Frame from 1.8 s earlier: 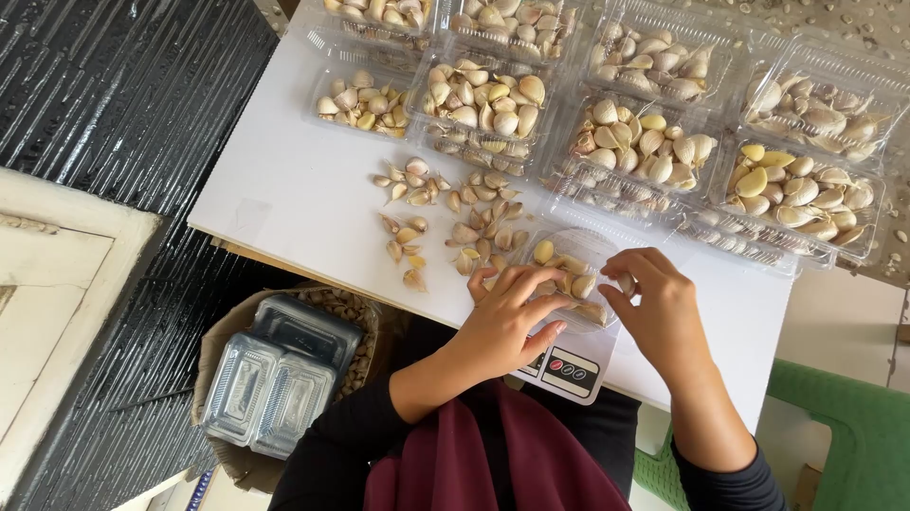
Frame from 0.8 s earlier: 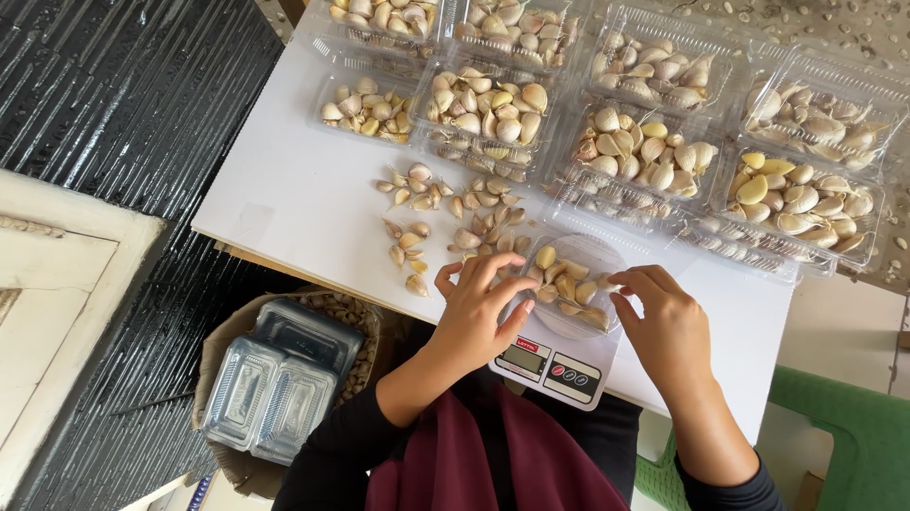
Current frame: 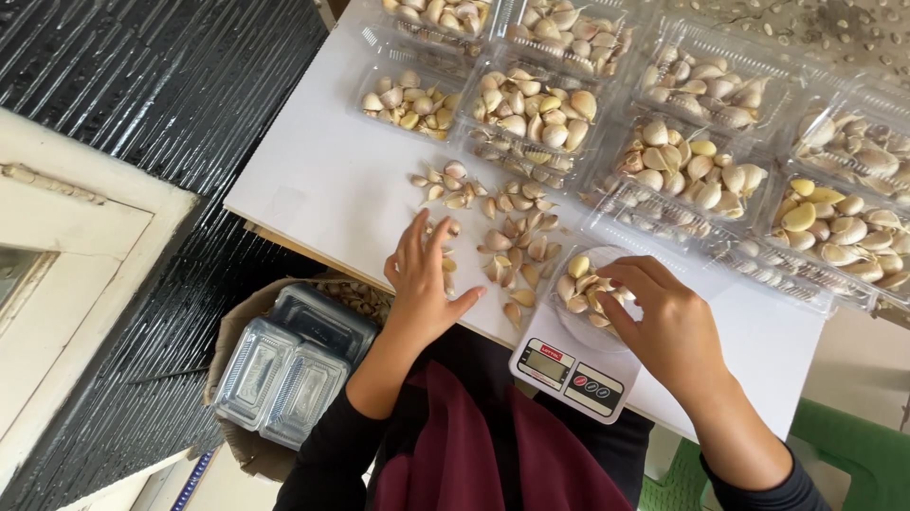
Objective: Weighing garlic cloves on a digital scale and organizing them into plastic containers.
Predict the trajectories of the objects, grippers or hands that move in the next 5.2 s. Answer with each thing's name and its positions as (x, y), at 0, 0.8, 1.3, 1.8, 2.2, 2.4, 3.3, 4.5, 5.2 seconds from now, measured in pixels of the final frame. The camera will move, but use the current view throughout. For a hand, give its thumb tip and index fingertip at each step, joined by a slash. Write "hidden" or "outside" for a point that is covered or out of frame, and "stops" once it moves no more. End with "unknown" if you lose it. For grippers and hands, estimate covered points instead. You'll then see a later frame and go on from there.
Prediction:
small handful of garlic cloves: hidden hidden hidden hidden hidden hidden (473, 238) (482, 216) (663, 261)
left hand: (480, 290)/(449, 220) (520, 326)/(484, 225) (513, 293)/(501, 237) (435, 210)/(415, 159) (440, 229)/(443, 176) (444, 248)/(441, 184) (442, 237)/(434, 185) (445, 239)/(442, 192) (447, 238)/(444, 198)
right hand: (603, 293)/(602, 278) (525, 272)/(504, 214) (523, 257)/(494, 218) (463, 212)/(432, 179) (479, 223)/(452, 207) (485, 244)/(454, 206) (481, 246)/(469, 235) (483, 223)/(475, 207) (646, 273)/(646, 266)

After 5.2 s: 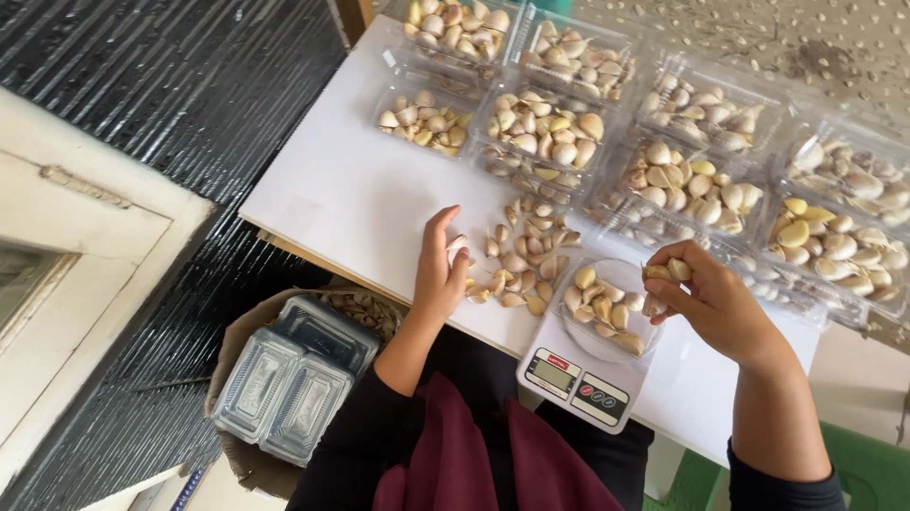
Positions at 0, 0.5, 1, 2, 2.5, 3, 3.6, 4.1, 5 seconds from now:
small handful of garlic cloves: (668, 271) (667, 304) (661, 304) (634, 334) (652, 334) (649, 339) (655, 333) (658, 328) (661, 349)
left hand: (460, 247)/(458, 209) (553, 306)/(569, 282) (605, 345)/(616, 332) (566, 308)/(589, 286) (561, 307)/(583, 290) (559, 305)/(582, 290) (561, 304)/(583, 291) (569, 306)/(585, 294) (577, 307)/(585, 296)
right hand: (652, 283)/(653, 276) (652, 312)/(656, 296) (651, 306)/(658, 292) (621, 331)/(619, 321) (633, 334)/(630, 320) (636, 336)/(625, 326) (639, 333)/(635, 325) (651, 337)/(648, 322) (667, 361)/(654, 345)

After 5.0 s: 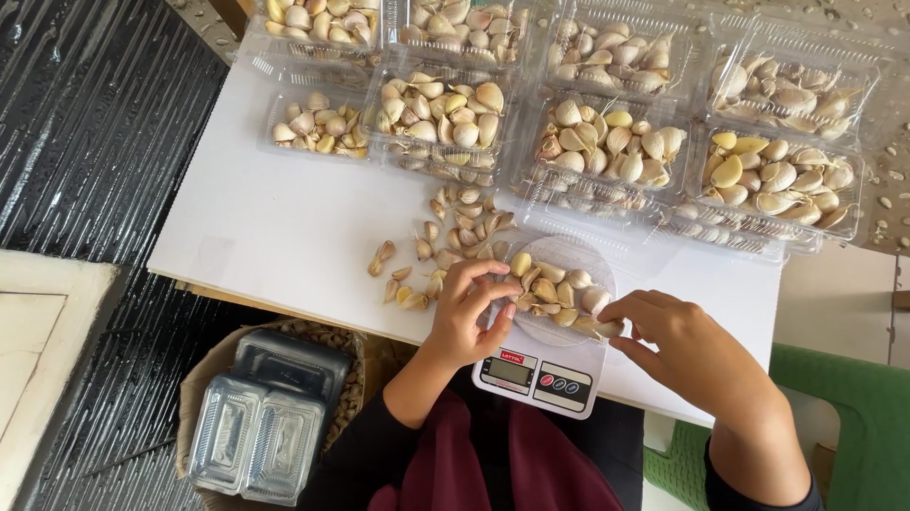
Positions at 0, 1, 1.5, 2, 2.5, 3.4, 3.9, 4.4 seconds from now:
left hand: (509, 304)/(516, 290) (510, 303)/(517, 289) (512, 302)/(519, 288) (514, 303)/(513, 292) (517, 303)/(503, 299) stops
right hand: (618, 339)/(603, 323) (614, 322)/(615, 319) (614, 315)/(606, 316) (620, 311)/(601, 315) (633, 315)/(615, 295) (626, 296)/(620, 283) (612, 290)/(620, 289) (619, 293)/(616, 288)

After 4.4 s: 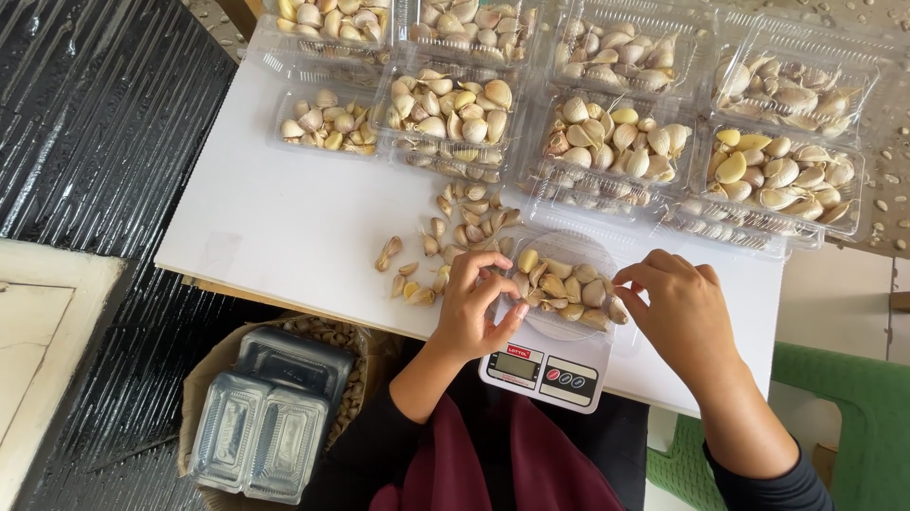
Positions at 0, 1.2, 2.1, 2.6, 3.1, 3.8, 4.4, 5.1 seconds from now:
few white garlic cloves: hidden hidden hidden hidden (450, 239) (578, 261) (648, 286) (646, 295)
handful of yellowish garlic cloves: (404, 274) (404, 274) (432, 264) (430, 266) (428, 270) (415, 273) stops
left hand: (524, 305)/(510, 301) (430, 283)/(438, 270) (447, 278)/(408, 225) (444, 277)/(414, 233) (446, 279)/(418, 232) (438, 278)/(418, 246) (507, 251)/(521, 235) (497, 257)/(509, 243)
right hand: (625, 290)/(622, 284) (478, 292)/(450, 249) (471, 257)/(437, 236) (455, 237)/(437, 238) (462, 242)/(442, 230) (555, 281)/(565, 258) (630, 289)/(639, 274) (618, 293)/(633, 282)

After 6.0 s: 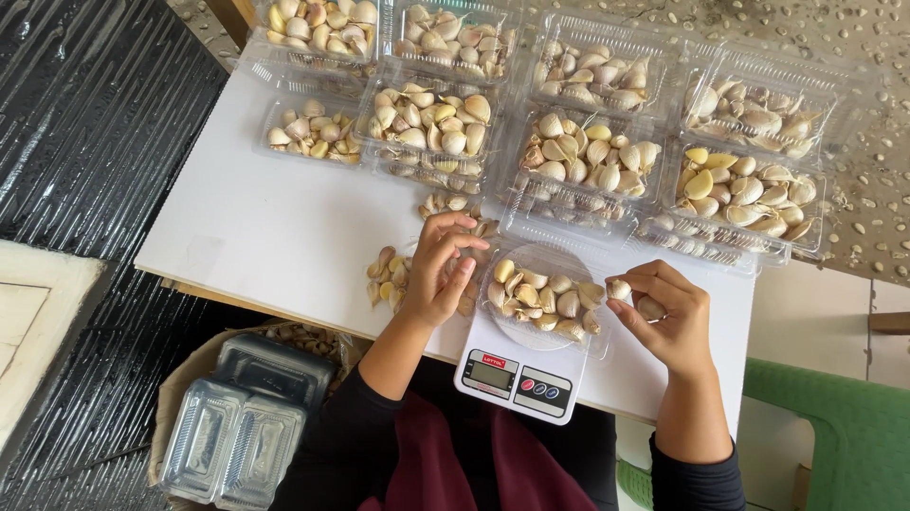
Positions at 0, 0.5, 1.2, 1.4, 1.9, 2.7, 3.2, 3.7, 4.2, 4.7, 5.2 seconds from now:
few white garlic cloves: (633, 298) (614, 307) (603, 303) (606, 309) (604, 309) (601, 307) (604, 294) (560, 312) stops
left hand: (470, 260)/(485, 249) (472, 258)/(487, 248) (471, 257)/(485, 249) (474, 257)/(488, 249) (473, 256)/(489, 247) (477, 259)/(492, 252) (476, 261)/(492, 254) (489, 270)/(496, 261) stops
right hand: (606, 296)/(611, 286) (600, 309)/(598, 297) (594, 312)/(594, 303) (601, 307)/(600, 305) (590, 290)/(604, 299) (576, 310)/(577, 303) (593, 307)/(581, 289) (558, 318)/(544, 304) (561, 318)/(554, 310) (556, 315)/(556, 304) (580, 308)/(575, 295)

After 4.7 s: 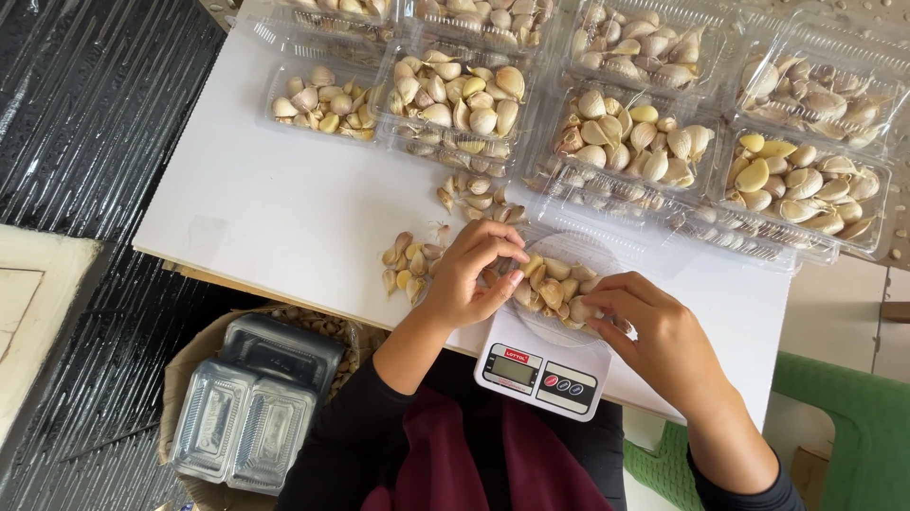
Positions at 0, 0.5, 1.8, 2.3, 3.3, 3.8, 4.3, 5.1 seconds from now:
handful of yellowish garlic cloves: (408, 265) (408, 265) (408, 265) (429, 258) (415, 249) (462, 278) (537, 287) (588, 252)
left hand: (520, 272)/(526, 262) (518, 271)/(523, 262) (436, 247)/(443, 227) (435, 299)/(398, 235) (421, 238)/(413, 235) (488, 276)/(485, 248) (557, 277)/(567, 225) (601, 258)/(657, 237)
right hand: (588, 317)/(588, 306) (613, 310)/(607, 296) (535, 309)/(526, 286) (462, 286)/(444, 270) (465, 256)/(455, 236) (498, 238)/(461, 223) (565, 245)/(529, 222) (614, 239)/(614, 227)

